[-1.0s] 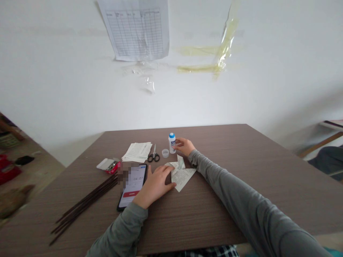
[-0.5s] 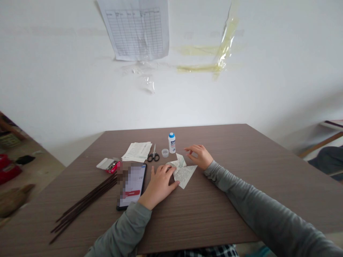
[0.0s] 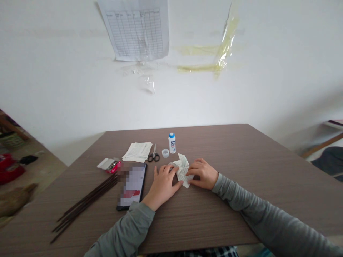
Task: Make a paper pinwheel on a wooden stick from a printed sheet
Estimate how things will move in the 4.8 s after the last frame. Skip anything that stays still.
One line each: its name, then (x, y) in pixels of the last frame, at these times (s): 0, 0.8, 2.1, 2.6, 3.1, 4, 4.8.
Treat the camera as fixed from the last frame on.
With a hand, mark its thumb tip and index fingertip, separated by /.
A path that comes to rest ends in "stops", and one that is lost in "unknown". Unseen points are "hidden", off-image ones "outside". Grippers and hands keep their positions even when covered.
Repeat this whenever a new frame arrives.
right hand: (186, 181)/(184, 177) (186, 180)/(184, 178) (190, 173)/(183, 175) (188, 167)/(183, 166) (187, 169)/(186, 172) stops

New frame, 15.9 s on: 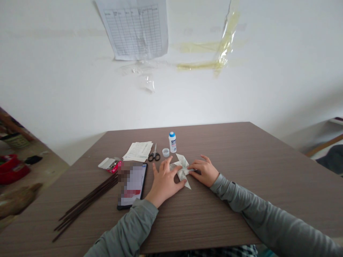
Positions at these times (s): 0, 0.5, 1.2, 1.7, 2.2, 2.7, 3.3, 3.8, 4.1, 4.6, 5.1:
left hand: (181, 181)/(181, 169) (182, 181)/(182, 169) (182, 181)/(182, 171) (182, 181)/(183, 170) (181, 181)/(182, 167) (180, 181)/(180, 168) (176, 182)/(177, 167) stops
right hand: (189, 171)/(185, 171) (189, 171)/(185, 171) (189, 171)/(185, 171) (189, 171)/(185, 171) (189, 171)/(185, 170) (189, 170)/(184, 166) (193, 165)/(187, 161) (185, 170)/(183, 169) (188, 167)/(184, 167) (186, 170)/(183, 171) (189, 165)/(184, 166)

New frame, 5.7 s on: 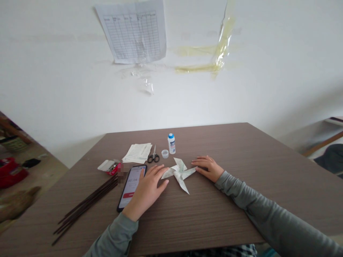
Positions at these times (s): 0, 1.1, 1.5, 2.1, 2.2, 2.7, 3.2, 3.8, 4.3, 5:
small metal thumbtack: hidden hidden hidden hidden hidden hidden hidden (140, 158) (179, 169) (181, 169)
left hand: (163, 179)/(169, 169) (109, 167)/(113, 169) (112, 167)/(115, 169) (109, 167)/(115, 169) (109, 167)/(114, 170) (108, 168)/(114, 171) (115, 167)/(114, 169) (140, 158)/(140, 162) (177, 171)/(180, 172) (177, 169)/(179, 172)
right hand: (193, 168)/(188, 164) (194, 168)/(189, 167) (194, 169)/(190, 168) (193, 169)/(190, 168) (193, 169)/(190, 168) (193, 169)/(190, 169) (192, 168)/(190, 168) (192, 166)/(189, 165) (190, 166)/(188, 166) (179, 170)/(180, 172)

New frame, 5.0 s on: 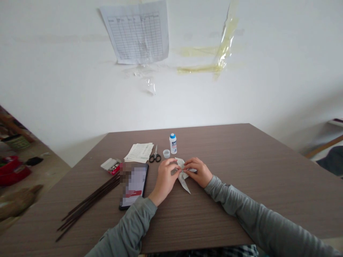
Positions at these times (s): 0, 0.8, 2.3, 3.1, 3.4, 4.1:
left hand: (179, 169)/(180, 171) (174, 168)/(176, 170) (176, 165)/(178, 165) (177, 171)/(179, 171) stops

